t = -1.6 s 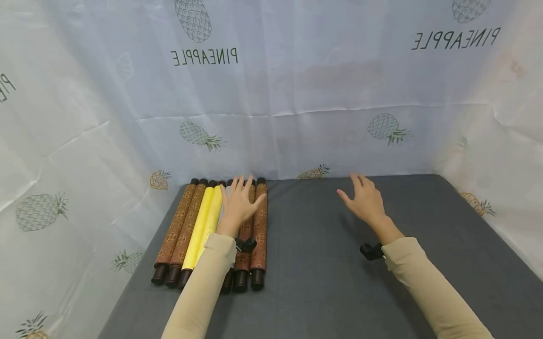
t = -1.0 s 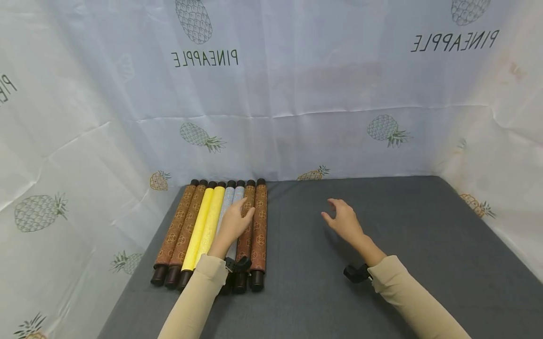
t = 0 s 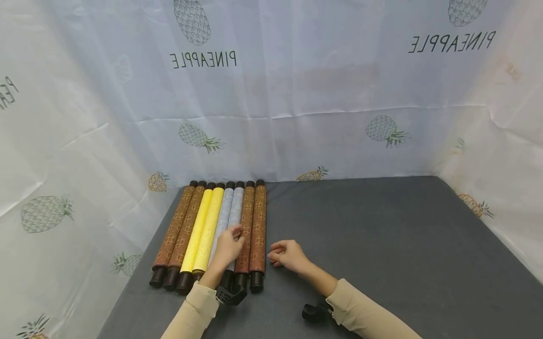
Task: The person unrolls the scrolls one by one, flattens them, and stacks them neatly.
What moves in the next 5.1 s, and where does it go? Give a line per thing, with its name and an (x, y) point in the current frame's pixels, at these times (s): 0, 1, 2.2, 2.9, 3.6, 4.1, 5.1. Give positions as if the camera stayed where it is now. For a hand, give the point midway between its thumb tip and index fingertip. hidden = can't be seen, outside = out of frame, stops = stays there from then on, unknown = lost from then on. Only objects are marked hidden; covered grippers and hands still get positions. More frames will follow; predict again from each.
brown patterned scroll: (253, 231) (255, 230) (274, 232) (302, 230) (314, 229) stops
left hand: (241, 233) (249, 237) (266, 246) (295, 245) (309, 242) (311, 245) (305, 244)
right hand: (268, 256) (263, 260) (287, 261) (317, 260) (328, 256) (327, 250) (331, 240)

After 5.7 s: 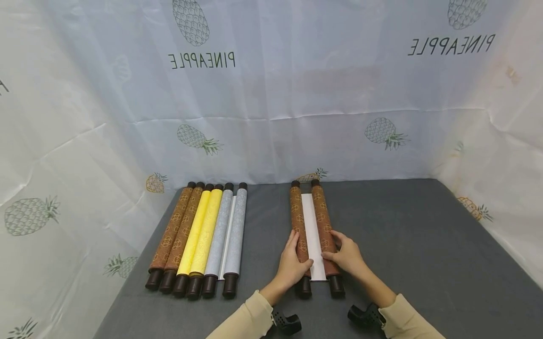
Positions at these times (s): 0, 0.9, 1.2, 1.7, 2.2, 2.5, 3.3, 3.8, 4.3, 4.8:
left hand: (305, 247) (296, 246) (294, 245) (296, 247) (290, 246) (288, 244) (286, 242) (281, 241) (279, 238) (278, 237)
right hand: (328, 245) (333, 244) (334, 241) (334, 241) (340, 240) (341, 238) (345, 238) (348, 237) stops

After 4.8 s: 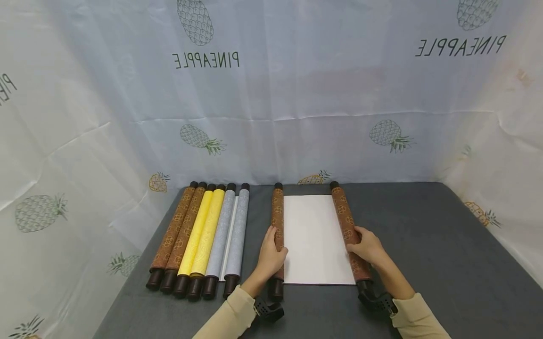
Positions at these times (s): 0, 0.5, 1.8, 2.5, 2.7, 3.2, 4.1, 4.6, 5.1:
left hand: (279, 239) (279, 241) (273, 238) (272, 238) (271, 238) (267, 237) (264, 235) stops
right hand: (354, 238) (357, 239) (362, 236) (363, 234) (365, 235) (370, 235) (376, 233) stops

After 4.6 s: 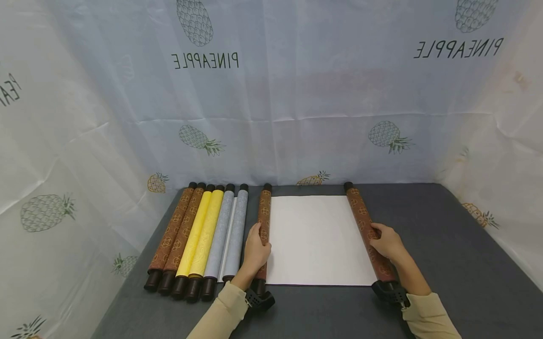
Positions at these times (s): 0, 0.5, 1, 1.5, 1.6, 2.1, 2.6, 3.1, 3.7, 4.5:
right hand: (376, 235) (376, 235) (381, 236) (386, 235) (387, 235) (390, 234) (393, 233) (389, 238) (395, 235) (396, 237)

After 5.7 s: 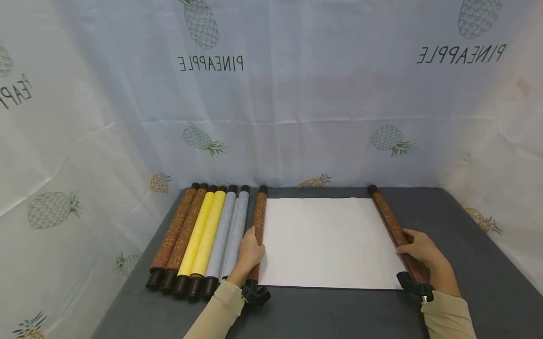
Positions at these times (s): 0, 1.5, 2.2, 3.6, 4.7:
brown patterned scroll: (327, 240) (329, 241) (330, 240) (333, 240) (343, 242)
right hand: (406, 243) (412, 240) (418, 242) (430, 243) (448, 248)

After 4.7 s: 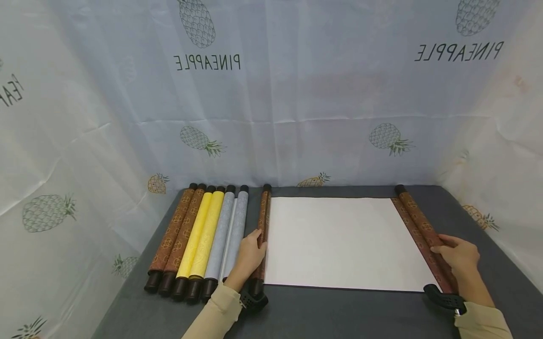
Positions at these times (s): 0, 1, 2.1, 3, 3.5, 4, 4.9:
brown patterned scroll: (342, 241) (344, 241) (353, 242) stops
left hand: (263, 238) (260, 242) (265, 243) (266, 247) (255, 240) (236, 233) (221, 236)
right hand: (447, 246) (450, 246) (464, 248) (450, 238) (391, 231) (333, 232) (242, 261)

